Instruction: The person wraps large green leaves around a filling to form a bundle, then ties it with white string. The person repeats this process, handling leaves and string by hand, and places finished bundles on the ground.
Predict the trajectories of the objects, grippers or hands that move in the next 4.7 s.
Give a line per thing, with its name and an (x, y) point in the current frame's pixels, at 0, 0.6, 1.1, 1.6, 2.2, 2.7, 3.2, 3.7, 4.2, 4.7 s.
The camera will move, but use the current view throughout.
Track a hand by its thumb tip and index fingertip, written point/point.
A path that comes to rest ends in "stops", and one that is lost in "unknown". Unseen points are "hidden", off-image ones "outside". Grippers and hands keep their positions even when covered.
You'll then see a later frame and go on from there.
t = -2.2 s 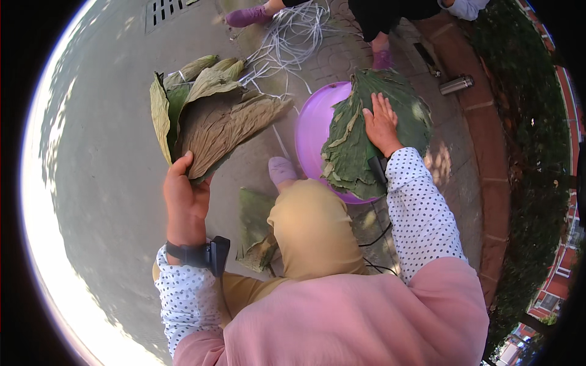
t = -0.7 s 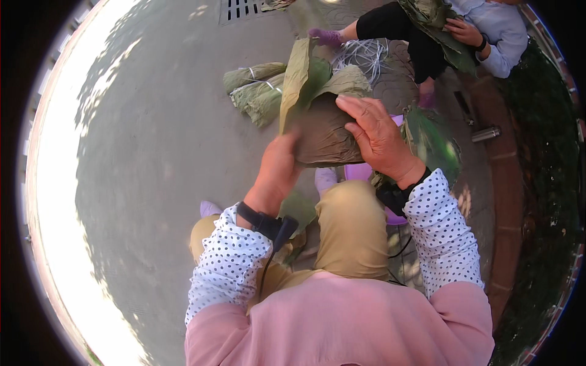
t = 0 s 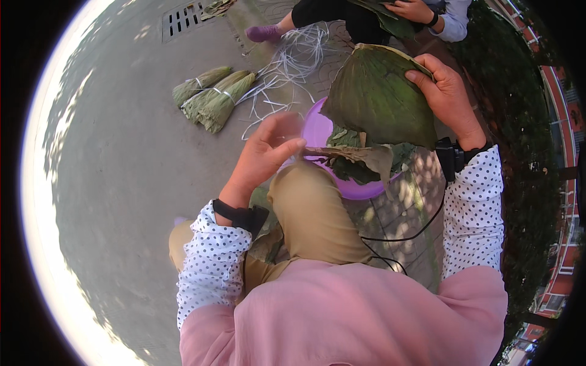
large green lotus leaf: (380, 96) (427, 137) (366, 136) (374, 114) (344, 123) (365, 120) (427, 124) (433, 131) (377, 137) (372, 137)
dried brown lotus leaf: (357, 157) (332, 158) (267, 132) (254, 122) (247, 123) (243, 127) stops
left hand: (299, 142)/(294, 116) (305, 164)/(304, 152) (221, 132)/(224, 128) (199, 122)/(206, 124) (199, 122)/(203, 127) (201, 122)/(206, 126) (202, 122)/(205, 126) (205, 120)/(208, 124) (203, 123)/(207, 130) (204, 127)/(208, 133)
right hand: (408, 72)/(409, 66) (425, 87)/(421, 88) (376, 96)/(378, 98) (399, 84)/(391, 92) (369, 109)/(379, 106) (390, 107)/(387, 100) (469, 109)/(455, 89) (470, 126)/(451, 108) (389, 104)/(384, 96) (363, 116)/(376, 103)

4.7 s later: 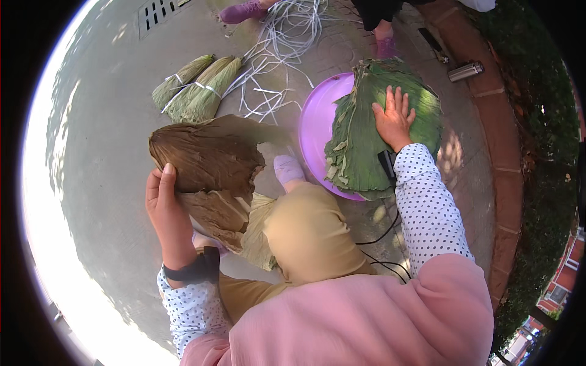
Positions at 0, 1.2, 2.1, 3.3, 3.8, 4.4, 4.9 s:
large green lotus leaf: (385, 133) (363, 187) (363, 187) (363, 187) hidden hidden hidden
dried brown lotus leaf: (209, 169) (414, 140) (391, 114) (394, 112) (401, 115) stops
left hand: (168, 165)/(174, 172) (229, 164)/(231, 155) (214, 172)/(215, 165) (213, 175)/(215, 169) unknown
right hand: (374, 106)/(390, 88) (460, 81)/(454, 75) (398, 117)/(401, 110) (371, 124)/(364, 125) (348, 137)/(368, 106) (348, 123)/(377, 101) unknown

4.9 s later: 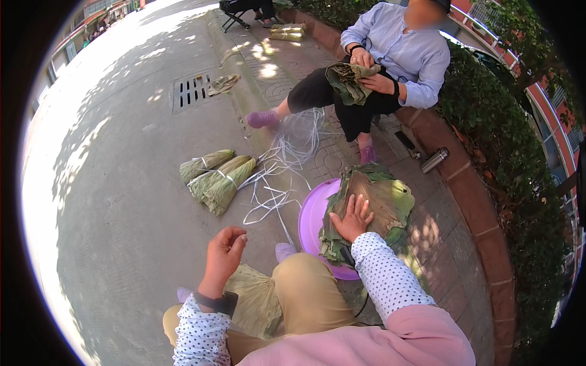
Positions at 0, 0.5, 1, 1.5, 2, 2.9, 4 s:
dried brown lotus leaf: (374, 201) (374, 201) (374, 201) (374, 201) (374, 201) (359, 213) (366, 201)
lotus leaf with pale underside: (255, 300) (255, 300) (232, 283) (227, 283) (232, 244) (421, 253) (430, 245)
left hand: (241, 238)/(242, 235) (205, 261)/(202, 257) (262, 286)/(262, 279) (265, 287)/(266, 287) (207, 226)/(205, 219) (376, 218)/(374, 199) (363, 221)/(364, 216)

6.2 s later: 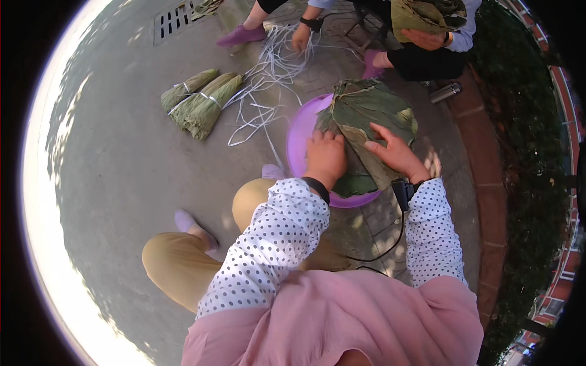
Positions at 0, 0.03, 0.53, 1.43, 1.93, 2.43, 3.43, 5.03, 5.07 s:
lotus leaf with pale underside: (366, 128) (367, 128) (375, 126) (371, 135) (365, 142) (376, 135) (372, 117) stops
left hand: (340, 151)/(338, 143) (340, 151)/(339, 143) (338, 154)/(338, 145) (342, 139)/(331, 121) (329, 144)/(324, 128) (331, 139)/(332, 121) (324, 150)/(322, 148) (173, 157)/(176, 146) (172, 156)/(175, 146)
right hand: (368, 140)/(369, 123) (368, 148)/(371, 128) (361, 139)/(358, 132) (351, 168)/(347, 150) (398, 130)/(402, 125) (419, 134)/(417, 130) unknown

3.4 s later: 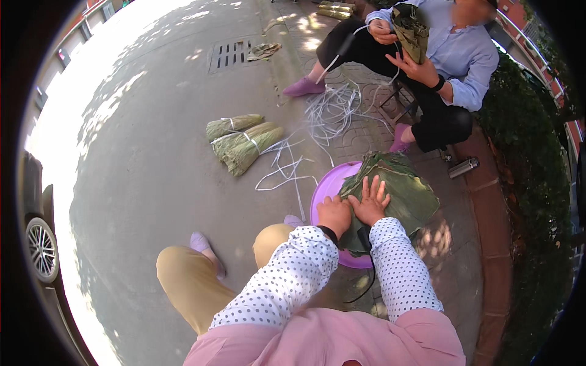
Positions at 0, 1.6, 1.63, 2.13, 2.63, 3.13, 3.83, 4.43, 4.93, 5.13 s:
rolled bundle of lotus leaves: (253, 149) (253, 149) (253, 149) (253, 149) (251, 152) (256, 154) (221, 177) (220, 197) (240, 179) (247, 182)
white tying string: (255, 144) (255, 144) (255, 144) (255, 144) (255, 144) (259, 145) (198, 170) (199, 178) (223, 160) (232, 161)
left hand: (343, 210)/(342, 208) (216, 182)/(220, 173) (216, 181)/(220, 173) (231, 201)/(234, 191) (209, 181)/(211, 172) (199, 174)/(202, 166) (182, 173)/(200, 161) (225, 194)/(214, 173) (239, 200)/(217, 169) (246, 202)/(227, 169)

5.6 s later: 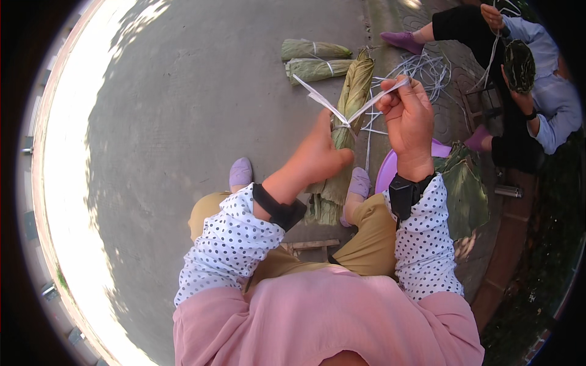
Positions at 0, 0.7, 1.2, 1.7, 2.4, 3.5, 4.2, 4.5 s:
rolled bundle of lotus leaves: (342, 142) (330, 140) (320, 131) (312, 123) (251, 110) (305, 121) (306, 123) (318, 132)
white tying string: (350, 119) (311, 105) (305, 97) (305, 80) (451, 110) hidden hidden hidden
left hand: (350, 154)/(334, 113) (334, 132)/(331, 117) (314, 116)/(319, 106) (304, 107)/(297, 88) (224, 91)/(232, 87) (293, 96)/(296, 92) (289, 106)/(292, 95) (284, 112)/(292, 97)
right hand: (404, 80)/(396, 79) (348, 110)/(345, 105) (368, 87)/(363, 92) (371, 85)/(365, 91) (439, 99)/(430, 95) (321, 113)/(314, 91) (323, 115)/(335, 82) (372, 94)/(376, 84)

